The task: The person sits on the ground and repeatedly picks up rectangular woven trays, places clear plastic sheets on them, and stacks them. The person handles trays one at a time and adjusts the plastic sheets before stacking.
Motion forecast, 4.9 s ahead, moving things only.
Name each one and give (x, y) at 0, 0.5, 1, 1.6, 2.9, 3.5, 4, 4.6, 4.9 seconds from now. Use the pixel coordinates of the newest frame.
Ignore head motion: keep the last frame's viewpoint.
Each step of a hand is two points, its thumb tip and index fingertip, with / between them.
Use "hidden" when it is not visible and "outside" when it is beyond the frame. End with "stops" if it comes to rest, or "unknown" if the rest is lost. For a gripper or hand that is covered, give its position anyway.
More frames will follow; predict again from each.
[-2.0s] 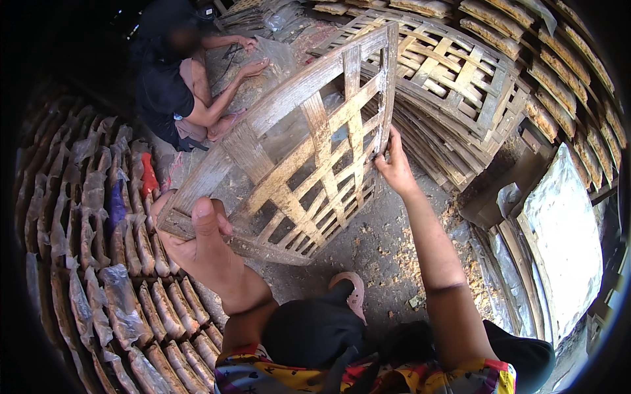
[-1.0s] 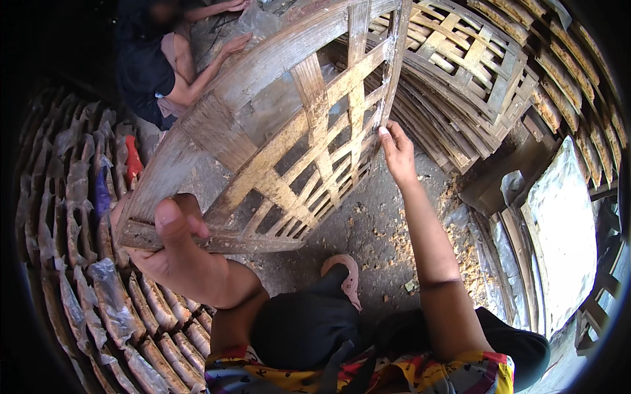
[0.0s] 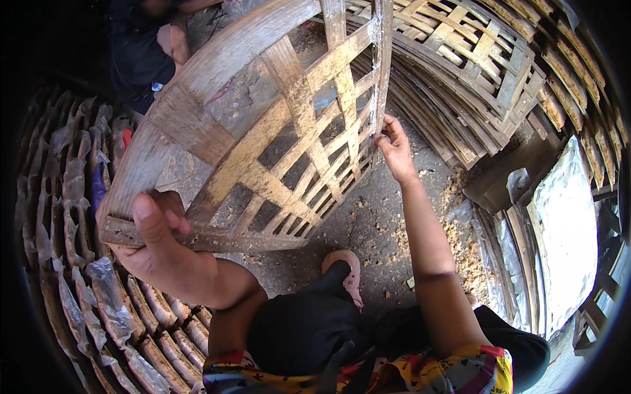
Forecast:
woven bamboo lattice tray: (294, 146) (296, 142) (289, 142) (284, 147) (279, 151) (283, 154) (284, 148) (290, 148) (292, 145)
left hand: (136, 192)/(138, 186) (132, 196)/(139, 185) (133, 182)/(131, 170) (129, 186)/(126, 178) (133, 186)/(135, 182) (128, 195)/(139, 200) (133, 192)/(134, 189) (127, 185)/(136, 191) (125, 180)/(138, 190)
right hand: (374, 138)/(376, 118) (366, 139)/(369, 110) (367, 133)/(373, 107) (363, 138)/(371, 116) (373, 156)/(375, 156) (369, 146)/(374, 148) (357, 154)/(368, 156) (369, 150)/(378, 132) (375, 148)/(380, 133)

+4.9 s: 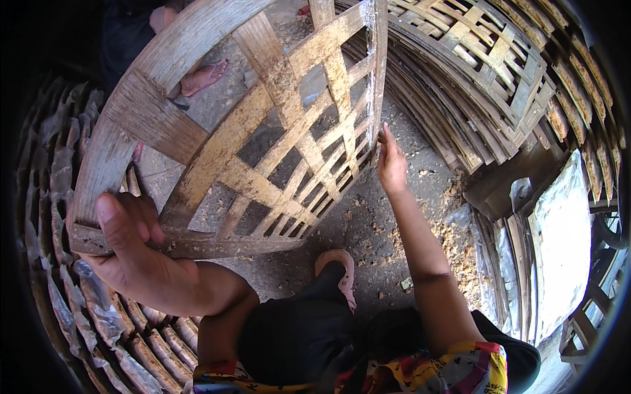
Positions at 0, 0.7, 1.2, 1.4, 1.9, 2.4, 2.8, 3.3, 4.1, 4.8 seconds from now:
woven bamboo lattice tray: (291, 141) (288, 144) (283, 147) (281, 147) (275, 145) (276, 142) (273, 138) (274, 135) (283, 134) (300, 148)
left hand: (97, 191)/(113, 201) (102, 202)/(111, 202) (108, 206)/(103, 198) (112, 210)/(102, 200) (106, 194)/(108, 195) (103, 194)/(108, 193) (101, 182)/(104, 182) (98, 183)/(101, 181) (100, 182)/(102, 181) (106, 213)/(112, 211)
right hand: (375, 145)/(382, 129) (366, 150)/(366, 151) (369, 149)/(369, 147) (368, 141)/(366, 137) (363, 151)/(370, 160) (365, 130)/(365, 114) (355, 130)/(353, 102) (361, 136)/(360, 106) (370, 125)/(377, 87) (374, 115)/(380, 86)

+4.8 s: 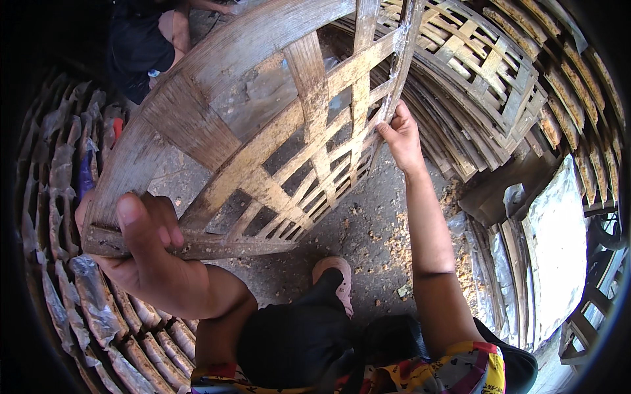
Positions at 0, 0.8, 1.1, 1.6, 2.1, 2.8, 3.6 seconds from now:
woven bamboo lattice tray: (304, 153) (302, 153) (306, 159) (296, 162) (296, 166) (298, 160) (301, 163)
left hand: (121, 196)/(126, 196) (127, 197)/(115, 184) (126, 203)/(129, 204) (129, 197)/(123, 185) (139, 211)/(126, 197) (138, 214)/(132, 206) (130, 216)/(127, 203)
right hand: (372, 126)/(378, 97) (383, 116)/(389, 88) (380, 108)/(384, 88) (391, 100)/(419, 60) (404, 35)/(413, 12) (390, 79)/(416, 27) (399, 76)/(414, 36)

